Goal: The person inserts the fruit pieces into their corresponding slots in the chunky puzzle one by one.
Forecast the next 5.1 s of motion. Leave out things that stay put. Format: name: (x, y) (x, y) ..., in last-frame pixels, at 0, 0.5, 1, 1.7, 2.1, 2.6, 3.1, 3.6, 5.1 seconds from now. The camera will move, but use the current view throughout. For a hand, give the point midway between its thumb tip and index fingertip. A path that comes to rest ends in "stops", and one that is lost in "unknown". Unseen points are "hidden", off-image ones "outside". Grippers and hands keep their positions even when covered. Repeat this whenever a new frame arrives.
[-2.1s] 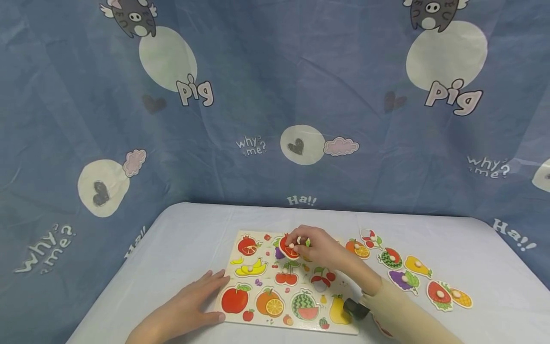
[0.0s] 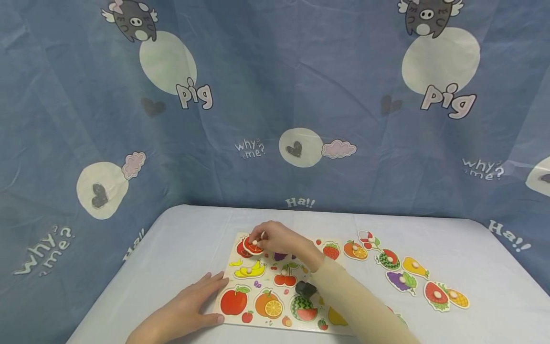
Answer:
right hand: (246, 243) (242, 243) (239, 246) (238, 247) (241, 243) (244, 240) (250, 239) (263, 241) (312, 238)

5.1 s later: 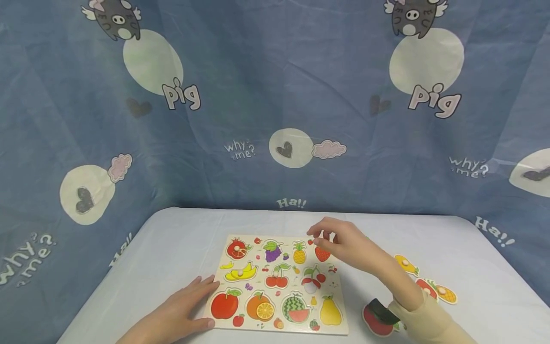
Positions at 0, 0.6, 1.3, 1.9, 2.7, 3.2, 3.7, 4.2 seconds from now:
right hand: (303, 239) (320, 239) (335, 239) (348, 246) (367, 265) (380, 277) stops

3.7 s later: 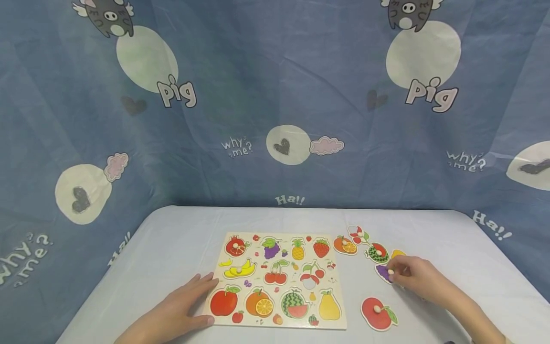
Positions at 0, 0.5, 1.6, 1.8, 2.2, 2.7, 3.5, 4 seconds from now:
purple grapes puzzle piece: (387, 273) (386, 273) (384, 273) (381, 271) (370, 265) (360, 264) (344, 258) (335, 258)
right hand: (378, 274) (379, 274) (375, 274) (373, 273) (363, 267) (352, 264) (337, 259) (329, 259)

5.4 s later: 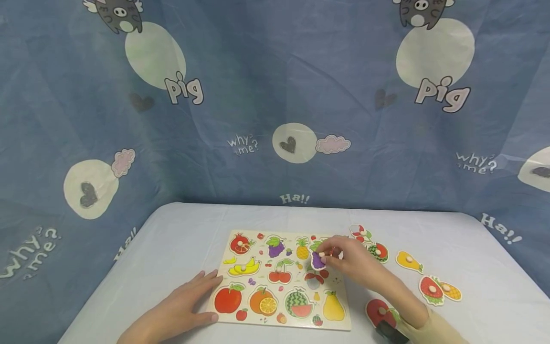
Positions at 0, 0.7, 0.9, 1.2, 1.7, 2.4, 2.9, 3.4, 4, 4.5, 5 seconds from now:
purple grapes puzzle piece: (318, 256) (308, 254) (305, 253) (303, 252) (291, 247) (281, 243) (276, 244) stops
right hand: (311, 257) (302, 255) (300, 255) (297, 253) (286, 246) (275, 242) (270, 242) (267, 245) (266, 246) (268, 242) (279, 237)

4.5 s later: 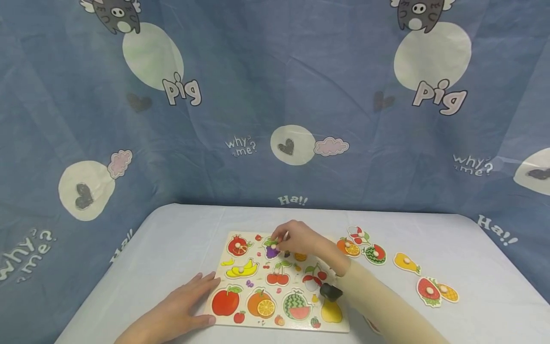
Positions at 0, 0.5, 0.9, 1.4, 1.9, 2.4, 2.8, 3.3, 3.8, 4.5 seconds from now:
orange fruit puzzle piece: (348, 247) (348, 247) (348, 247) (348, 247) (348, 247) (348, 247) (349, 247) (349, 247) (349, 248) (337, 252)
right hand: (266, 243) (277, 239) (291, 236) (311, 236) (329, 237) (336, 241) (336, 244) (338, 246) (339, 245) (328, 249)

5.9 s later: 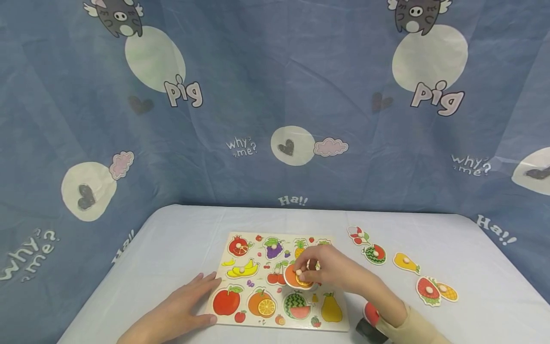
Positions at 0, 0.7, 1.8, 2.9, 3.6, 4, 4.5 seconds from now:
orange fruit puzzle piece: (298, 276) (278, 291) (261, 304) stops
right hand: (290, 275) (270, 289) (252, 301) (257, 295) (278, 278) (297, 265) (322, 255)

